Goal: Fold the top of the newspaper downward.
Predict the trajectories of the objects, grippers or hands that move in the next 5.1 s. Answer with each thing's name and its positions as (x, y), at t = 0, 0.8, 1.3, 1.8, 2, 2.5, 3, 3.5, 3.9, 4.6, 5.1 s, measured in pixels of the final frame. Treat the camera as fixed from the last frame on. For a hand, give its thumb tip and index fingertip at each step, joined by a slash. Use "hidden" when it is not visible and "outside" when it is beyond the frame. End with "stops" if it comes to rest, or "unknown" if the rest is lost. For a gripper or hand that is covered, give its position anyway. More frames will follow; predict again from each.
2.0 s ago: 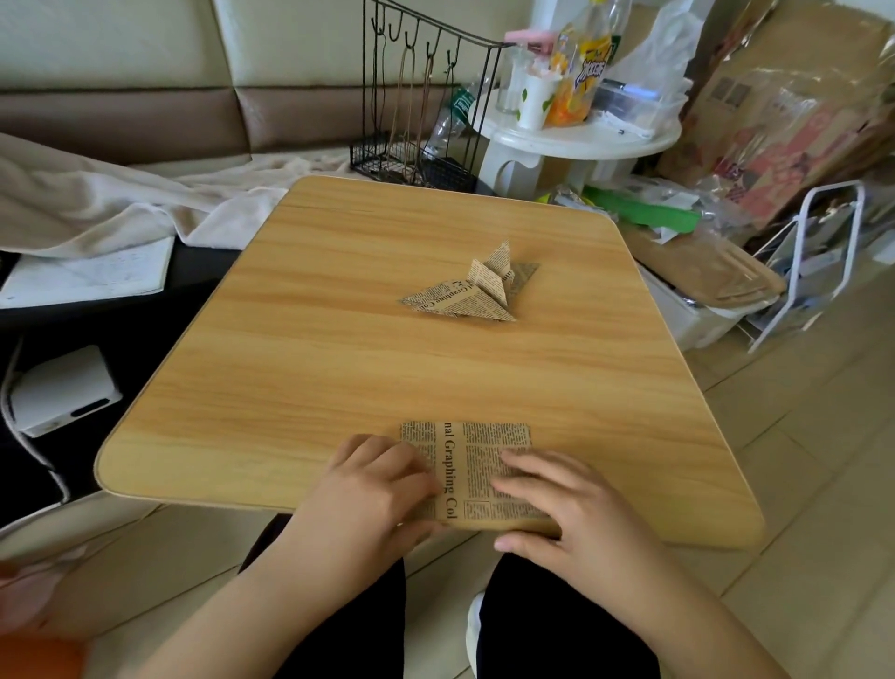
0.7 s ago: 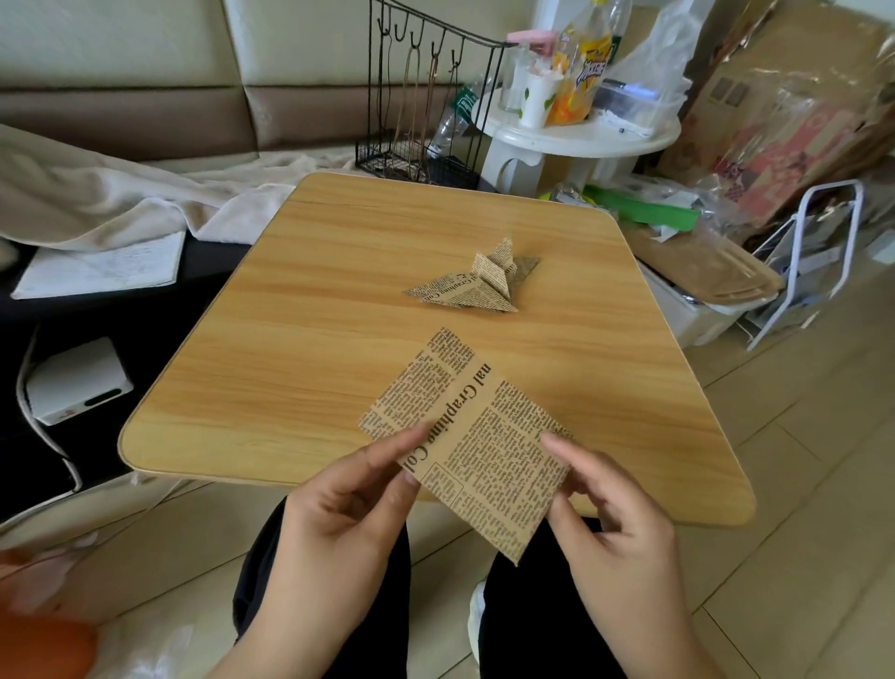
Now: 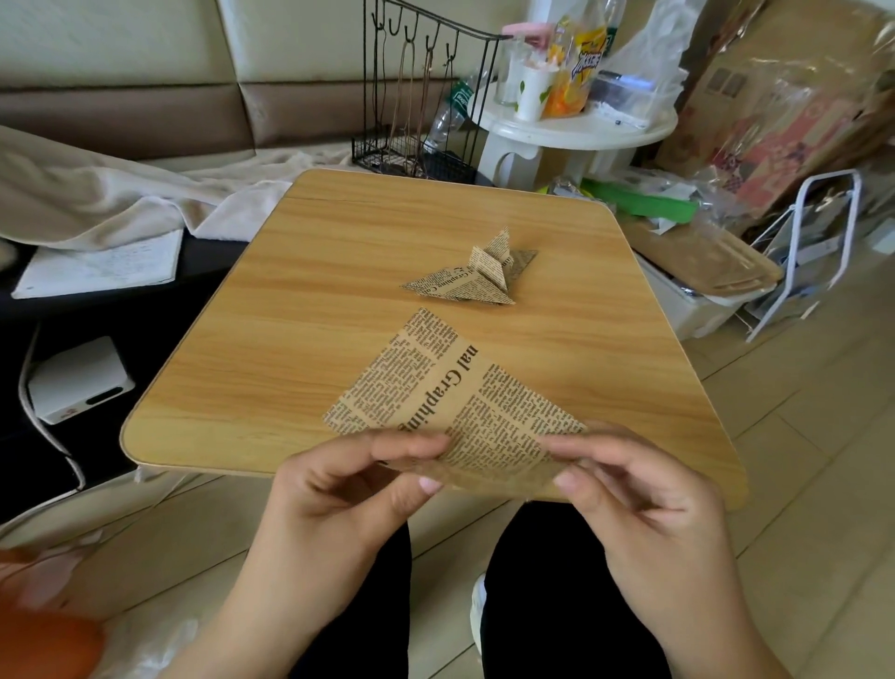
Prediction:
newspaper-print sheet with bold headline lettering: (459, 413) (452, 415) (464, 470) (460, 477) (460, 478) (461, 484) (461, 491) (463, 495) (465, 498) (454, 501) (439, 489)
left hand: (458, 486)/(458, 438) (450, 443)/(389, 380) (500, 464)/(486, 381) (493, 450)/(498, 394) (509, 449)/(489, 390) (475, 438)/(472, 401) (486, 456)/(476, 400) (474, 449)/(468, 409) (457, 461)/(476, 409) (461, 458)/(467, 418) (438, 458)/(449, 421)
right hand: (546, 474)/(540, 439) (538, 399)/(567, 382) (527, 430)/(557, 367) (519, 400)/(568, 326) (533, 393)/(537, 398) (536, 401)/(532, 401) (544, 416)/(529, 414) (556, 416)/(533, 406) (553, 412)/(546, 421) (558, 387)/(557, 416) (540, 425)/(528, 434)

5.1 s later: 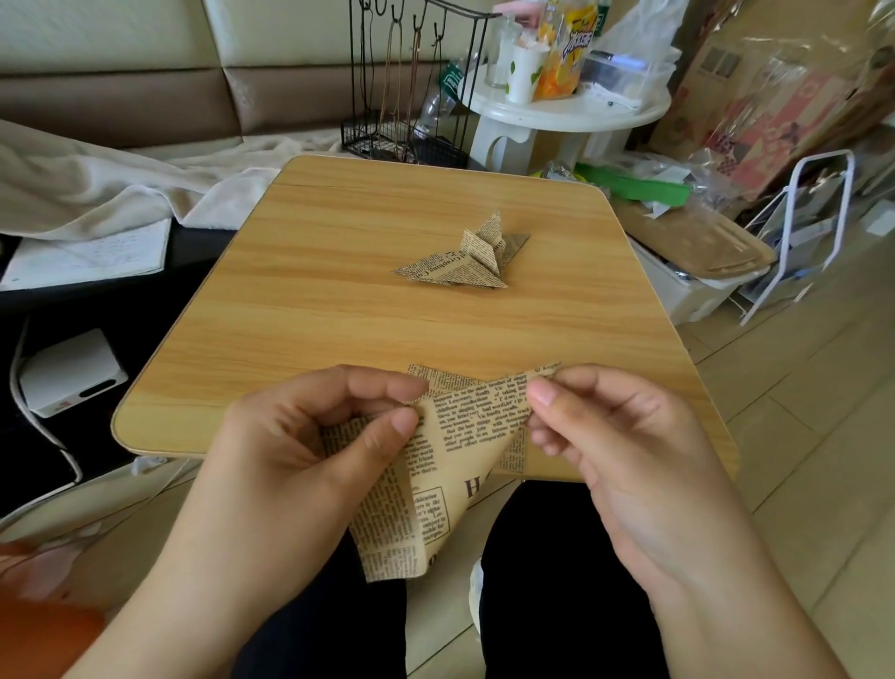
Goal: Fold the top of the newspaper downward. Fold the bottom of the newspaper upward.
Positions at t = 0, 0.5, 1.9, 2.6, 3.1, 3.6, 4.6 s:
newspaper-print sheet with bold headline lettering: (427, 462) (369, 422) (394, 413) (380, 419) (382, 409) stops
flat newspaper-print square with small text: (450, 379) (469, 381) (474, 352) stops
left hand: (424, 431)/(435, 393) (360, 386)/(374, 375) (396, 374)/(402, 350) (399, 384)/(408, 356) (385, 368)/(401, 342) (344, 389)/(393, 389) (398, 421)/(391, 405)
right hand: (527, 397)/(515, 407) (466, 416)/(462, 389) (480, 342)/(483, 377) (416, 403)/(423, 418) (403, 384)/(424, 405) (403, 382)/(414, 382) (402, 426)/(411, 435)

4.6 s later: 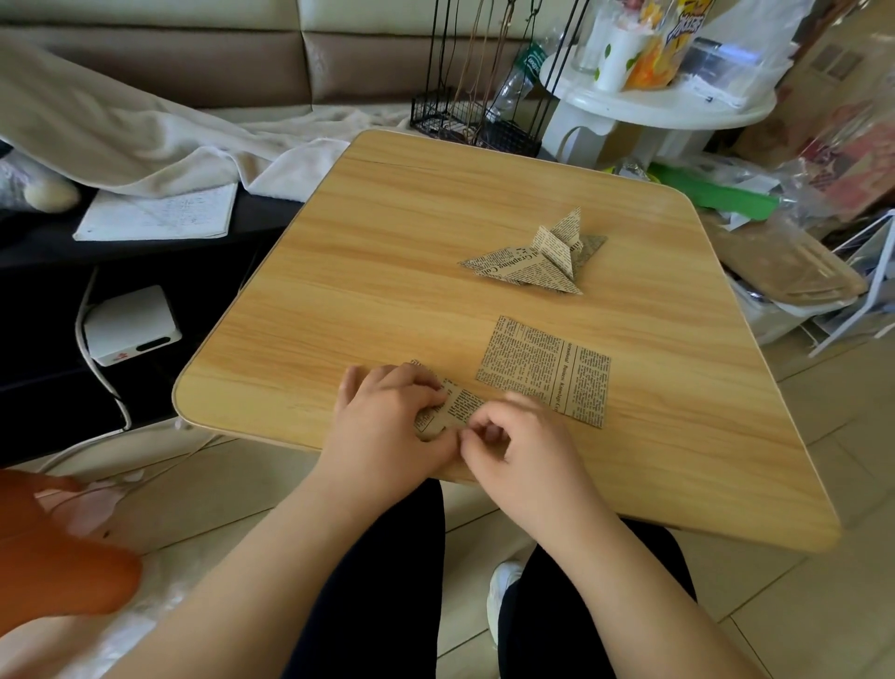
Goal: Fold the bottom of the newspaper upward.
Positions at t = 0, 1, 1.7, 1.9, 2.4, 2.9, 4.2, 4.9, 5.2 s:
newspaper-print sheet with bold headline lettering: (442, 414) (440, 413) (425, 410) (433, 407) (435, 414) (438, 411) (524, 440) (533, 401) (523, 392)
left hand: (462, 430)/(449, 408) (451, 427)/(450, 385) (394, 439)/(414, 411) (429, 430)/(434, 427) (404, 436)/(424, 425) (404, 434)/(423, 415) (468, 452)/(504, 410) (537, 469)/(517, 443) (495, 425)/(458, 384)
right hand: (462, 434)/(471, 446) (454, 428)/(471, 429) (450, 428)/(469, 429) (433, 441)/(470, 436) (504, 432)/(531, 437) (505, 438)/(493, 421) (558, 483)/(577, 432) (594, 454)/(611, 474) (595, 430)/(616, 432)

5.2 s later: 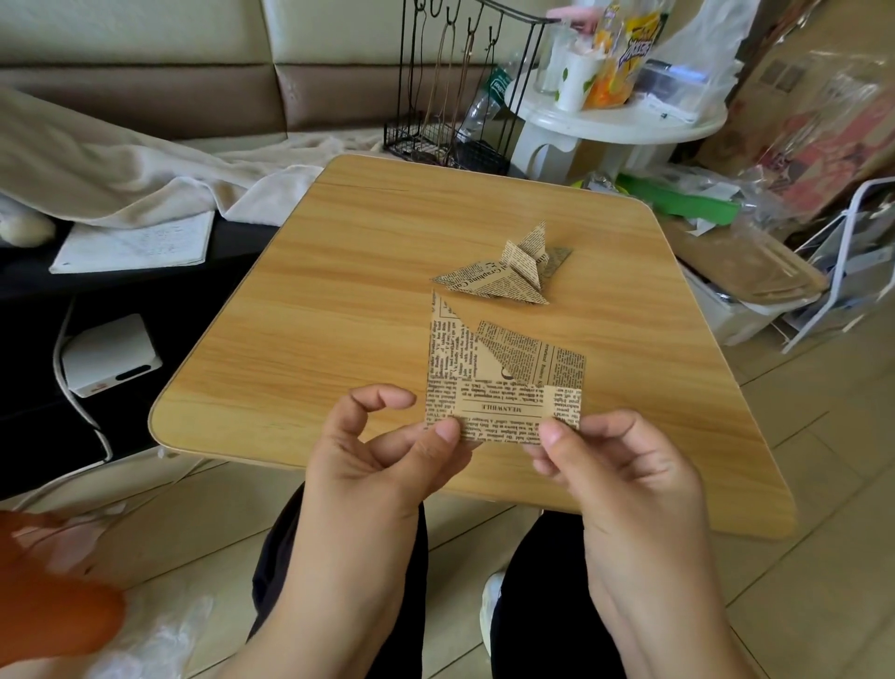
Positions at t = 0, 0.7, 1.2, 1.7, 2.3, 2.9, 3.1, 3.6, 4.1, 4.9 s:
newspaper-print sheet with bold headline lettering: (478, 399) (466, 399) (446, 401) (428, 434) (421, 433) (421, 437) (422, 439) (423, 438) (418, 439) (415, 437)
left hand: (451, 431)/(417, 395) (435, 431)/(420, 409) (419, 427)/(403, 402) (415, 449)/(424, 451) (416, 452)/(422, 449) (411, 457)/(413, 456) (412, 456)/(412, 453) (413, 451)/(417, 452) (417, 458)/(420, 454) (408, 460)/(408, 456)
right hand: (545, 431)/(567, 432) (532, 415)/(556, 398) (486, 409)/(499, 407) (445, 426)/(453, 431) (433, 479)/(422, 455) (405, 463)/(432, 465) (445, 454)/(460, 460) (436, 458)/(456, 462) (427, 458)/(455, 457) (411, 456)/(448, 447)

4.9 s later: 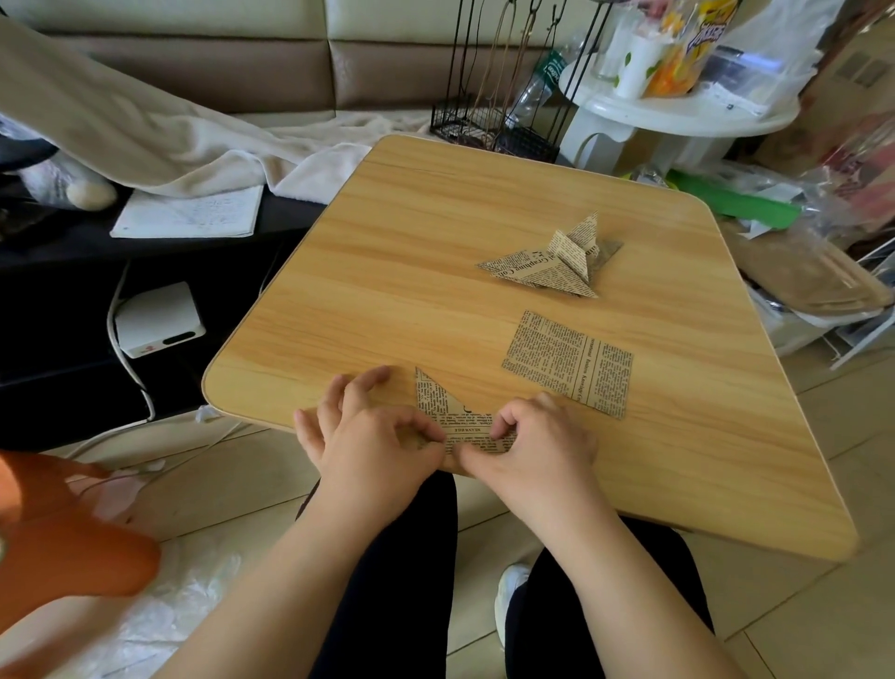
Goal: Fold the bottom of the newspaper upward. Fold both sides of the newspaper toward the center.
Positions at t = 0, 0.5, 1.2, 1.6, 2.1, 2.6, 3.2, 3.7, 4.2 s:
newspaper-print sheet with bold headline lettering: (457, 421) (458, 424) (465, 431) (471, 411) (486, 419) (537, 366) (543, 376) (528, 395) (530, 407)
left hand: (449, 443)/(451, 440) (437, 442)/(450, 432) (438, 440)/(408, 392) (515, 499)/(508, 395) (554, 534)/(556, 464) (583, 476)/(573, 393) (624, 462)/(505, 312) (599, 457)/(619, 421) (605, 473)/(627, 420)
right hand: (451, 440)/(489, 435) (511, 449)/(538, 450) (487, 462)/(496, 433) (531, 465)/(521, 444) (574, 480)/(548, 457) (578, 472)/(583, 440) (600, 455)/(641, 398) (586, 457)/(574, 440) (603, 493)/(575, 488)

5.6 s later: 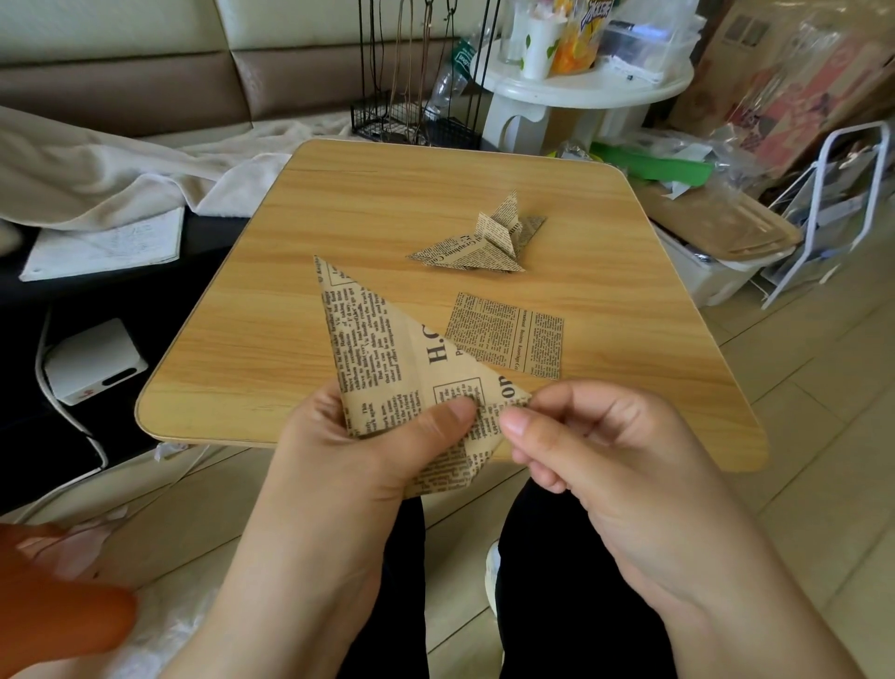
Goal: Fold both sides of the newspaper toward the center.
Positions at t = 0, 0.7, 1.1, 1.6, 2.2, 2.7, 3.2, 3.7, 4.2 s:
newspaper-print sheet with bold headline lettering: (408, 381) (407, 385) (397, 385) (386, 375) (394, 372) stops
left hand: (483, 423)/(481, 373) (476, 420)/(480, 369) (462, 423)/(456, 374) (415, 396)/(380, 340) (410, 412)/(425, 408) (408, 421)/(412, 411) (413, 419)/(409, 414) (395, 419)/(392, 423) (406, 414)/(394, 403)
right hand: (495, 424)/(494, 436) (504, 407)/(496, 434) (477, 422)/(486, 449) (424, 402)/(435, 429) (436, 406)/(457, 406) (440, 415)/(431, 418) (406, 417)/(426, 420) (411, 416)/(423, 422) (403, 415)/(422, 419)

